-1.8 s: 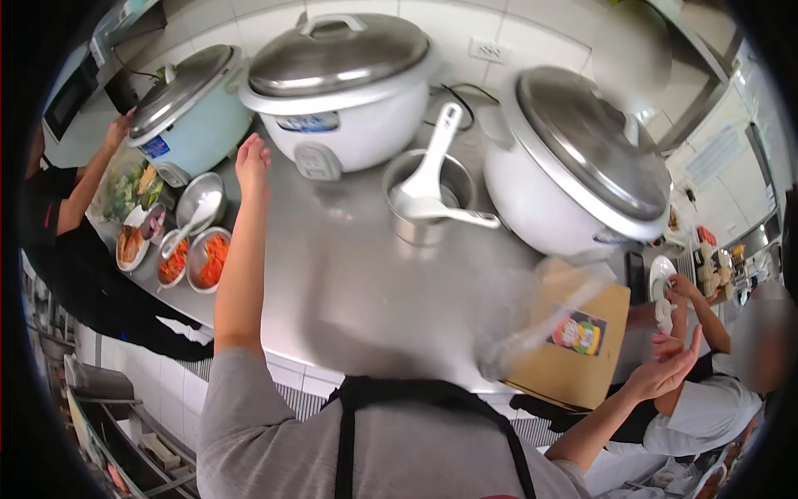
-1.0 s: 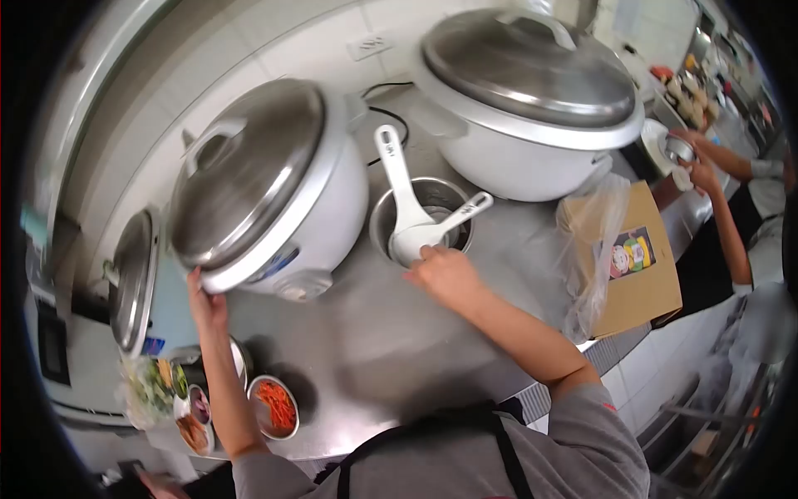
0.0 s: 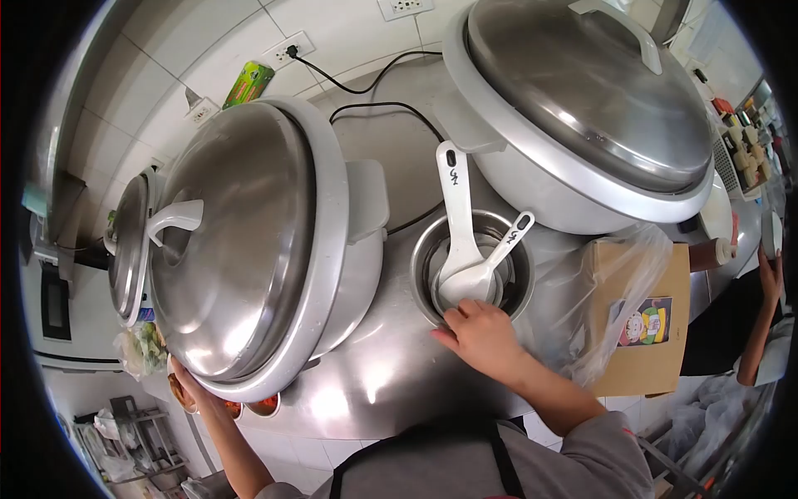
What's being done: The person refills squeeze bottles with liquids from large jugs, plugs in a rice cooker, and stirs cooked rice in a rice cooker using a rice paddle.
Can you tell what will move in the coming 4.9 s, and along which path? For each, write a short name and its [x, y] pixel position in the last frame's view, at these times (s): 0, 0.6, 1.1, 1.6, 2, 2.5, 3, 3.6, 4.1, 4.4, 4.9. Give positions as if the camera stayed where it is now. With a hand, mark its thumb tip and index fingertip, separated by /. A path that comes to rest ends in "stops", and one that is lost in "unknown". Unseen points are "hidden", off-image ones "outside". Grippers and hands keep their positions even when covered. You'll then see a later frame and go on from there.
steel utensil pot: [473, 271] [444, 293] stops
black power cord with plug: [293, 52] [291, 52] [292, 55] [321, 95] stops
black power cord with plug: [368, 105] [368, 105] [368, 105] [345, 114] [356, 109] [274, 102] [305, 108] [305, 115] [282, 70] [281, 76] [271, 79]
left hand: [172, 347]/[186, 329] [175, 353]/[187, 334] [177, 369]/[191, 355] [173, 374]/[190, 365] [168, 356]/[183, 346] [176, 368]/[186, 351] stops
right hand: [441, 331]/[457, 321] [328, 69]/[333, 69] [306, 65]/[310, 65] [335, 158]/[317, 162] [332, 158]/[323, 157] [303, 54]/[311, 67] [333, 118]/[335, 115] [322, 104]/[323, 101] [293, 74]/[296, 84] [299, 69]/[298, 78] [288, 71]/[289, 79]

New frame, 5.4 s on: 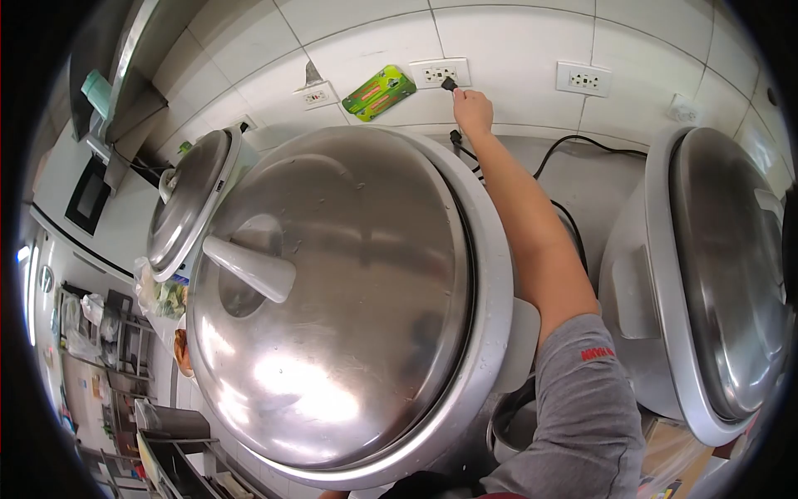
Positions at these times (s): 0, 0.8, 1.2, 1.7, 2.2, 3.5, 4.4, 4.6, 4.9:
white rice cooker with steel lid and blue label: [349, 306] [349, 306] [349, 306] [349, 306] [349, 306] [389, 223] [414, 186] stops
steel utensil pot: [511, 427] [511, 427] [511, 427] [511, 427] [511, 427] [511, 427] [545, 411] [525, 418] [422, 413]
large white rice paddle: [592, 319] [592, 319] [592, 319] [592, 319] [592, 319] [592, 319] [590, 364] [574, 376] [447, 378]
small white rice paddle: hidden hidden hidden [587, 422] [587, 422] [587, 422] [596, 415] [570, 429] [451, 429]
small steel cup: hidden hidden [528, 436] [528, 436] [528, 436] [528, 436] [559, 409] [532, 417] [409, 409]
left hand: [369, 433]/[357, 413] [379, 447]/[371, 428] [368, 448]/[365, 433] [331, 418]/[343, 408] [328, 413]/[344, 405] [367, 312]/[306, 283] [287, 393]/[287, 376] [227, 365]/[223, 349] [150, 240]/[149, 234]
right hand: [456, 89]/[457, 101] [444, 84]/[449, 86] [443, 71]/[462, 83] [367, 208]/[390, 170] outside/[385, 493] [417, 304]/[478, 277] [566, 456]/[570, 449] [543, 462]/[548, 455] [443, 455]/[447, 458]

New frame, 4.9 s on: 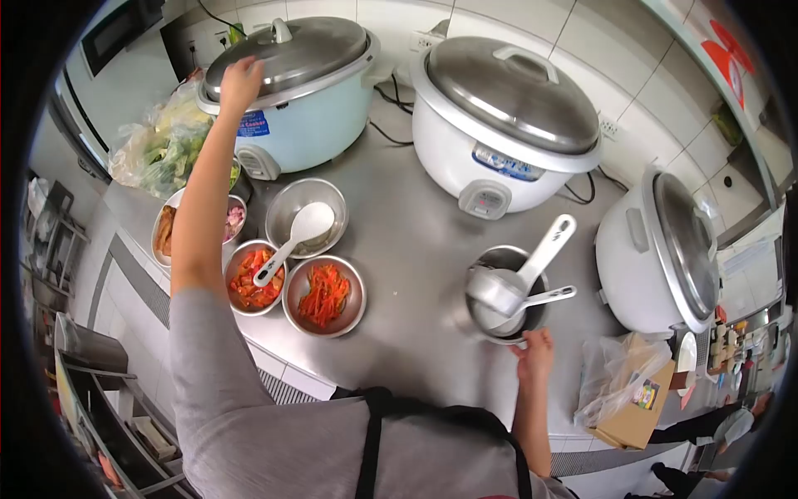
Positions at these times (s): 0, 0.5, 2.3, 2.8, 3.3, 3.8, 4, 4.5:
steel rice cooker lid with white handle: [289, 56] [293, 55] [490, 105] [531, 134] stops
steel utensil pot: [505, 296] [438, 273] stops
large white rice paddle: [536, 259] [447, 218] [445, 218] [445, 218] [445, 218] [445, 218] [471, 233] [486, 252]
small white rice paddle: [539, 299] [471, 258] [470, 286] stops
small white rice paddle: [294, 241] [294, 241] [294, 241] [261, 227] [447, 280] [438, 253] [425, 280] [408, 295]
small steel cup: [496, 291] [426, 271] stops
left hand: [261, 58]/[251, 56] [292, 26]/[273, 30] [399, 105]/[392, 104] [283, 218]/[283, 212] [456, 293]/[452, 288] [466, 289]/[464, 283] [451, 300]/[453, 292] [368, 281]/[371, 276]
right hand: [528, 327]/[533, 329] [469, 304]/[473, 302] [524, 289]/[527, 286] [506, 318]/[506, 316] [517, 329]/[518, 326] [517, 284]/[520, 277] [472, 239]/[464, 212] [491, 265]/[487, 241]

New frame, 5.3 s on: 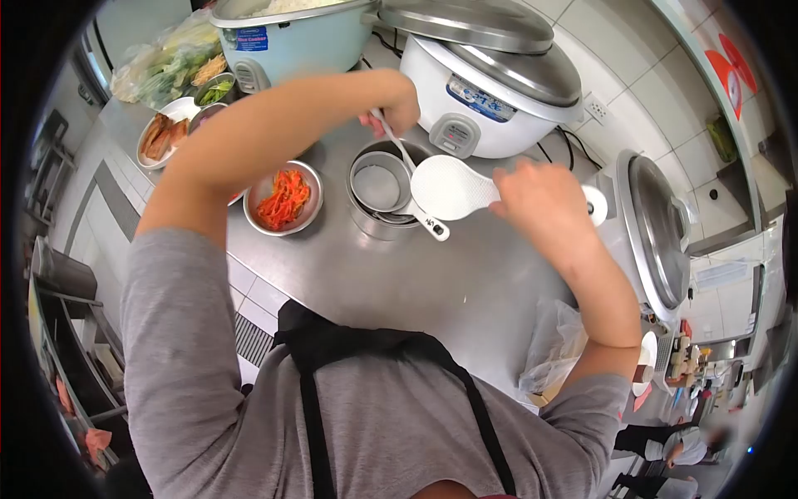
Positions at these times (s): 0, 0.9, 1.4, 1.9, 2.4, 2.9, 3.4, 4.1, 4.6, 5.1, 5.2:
large white rice paddle: [493, 192] [524, 165] [515, 149] [402, 13] outside [307, 7] [323, 1] [342, 3] [290, 11] [340, 0] [335, 6]
small white rice paddle: [397, 141] [389, 157] [365, 148] [340, 140] hidden hidden hidden hidden hidden hidden hidden
left hand: [385, 126]/[373, 128] [348, 165]/[362, 150] [403, 157]/[399, 144] [230, 48]/[232, 31] outside outside stops
right hand: [506, 201]/[518, 185] [537, 183]/[545, 158] [532, 170]/[541, 151] [420, 23]/[423, 3] outside [315, 5]/[320, 5] outside [352, 4]/[359, 6] [299, 12]/[308, 11] [352, 0]/outside [344, 9]/[350, 9]

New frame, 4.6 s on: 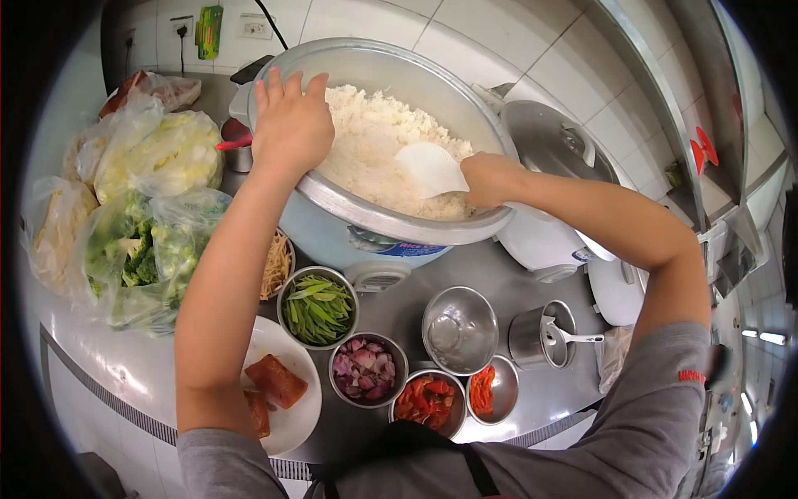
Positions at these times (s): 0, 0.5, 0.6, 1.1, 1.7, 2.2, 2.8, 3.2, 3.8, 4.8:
large white rice paddle: [449, 175] [433, 119] [430, 131] [494, 124] [471, 99] [500, 174] [396, 101] [375, 69] [420, 122] [363, 72]
right hand: [483, 192]/[486, 187] [458, 128]/[458, 122] [452, 142]/[451, 137] [499, 127]/[496, 119] [488, 110]/[485, 103] [500, 182]/[493, 178] [405, 108]/[397, 98] [376, 71]/[377, 70] [402, 121]/[403, 120] [358, 76]/[364, 76]

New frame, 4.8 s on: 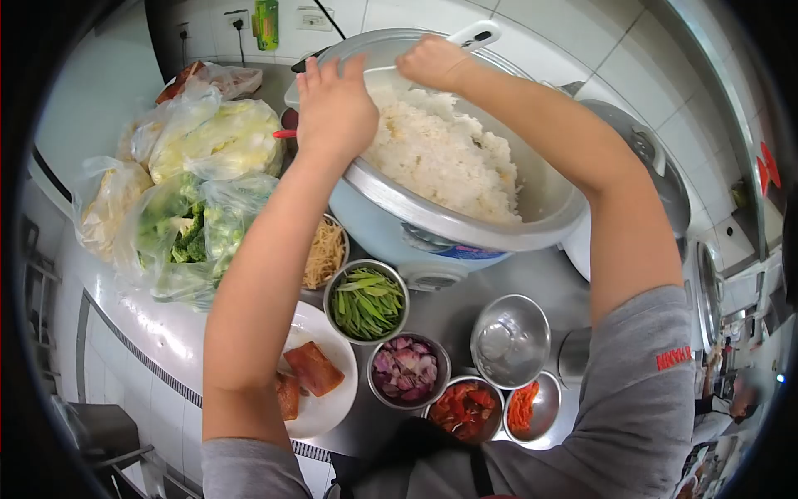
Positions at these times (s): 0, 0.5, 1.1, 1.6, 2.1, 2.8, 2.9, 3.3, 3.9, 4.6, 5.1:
large white rice paddle: [424, 62] [526, 76] [467, 92] [556, 172] [514, 115] [531, 118] [547, 151] [561, 129] [514, 40] [502, 127] [527, 169]
right hand: [420, 67]/[425, 66] [531, 74]/[532, 75] [468, 98]/[469, 95] [539, 168]/[540, 166] [503, 137]/[503, 133] [538, 125]/[537, 121] [560, 149]/[556, 144] [577, 141]/[573, 142] [510, 46]/[507, 42] [484, 133]/[485, 130] [548, 171]/[543, 166]

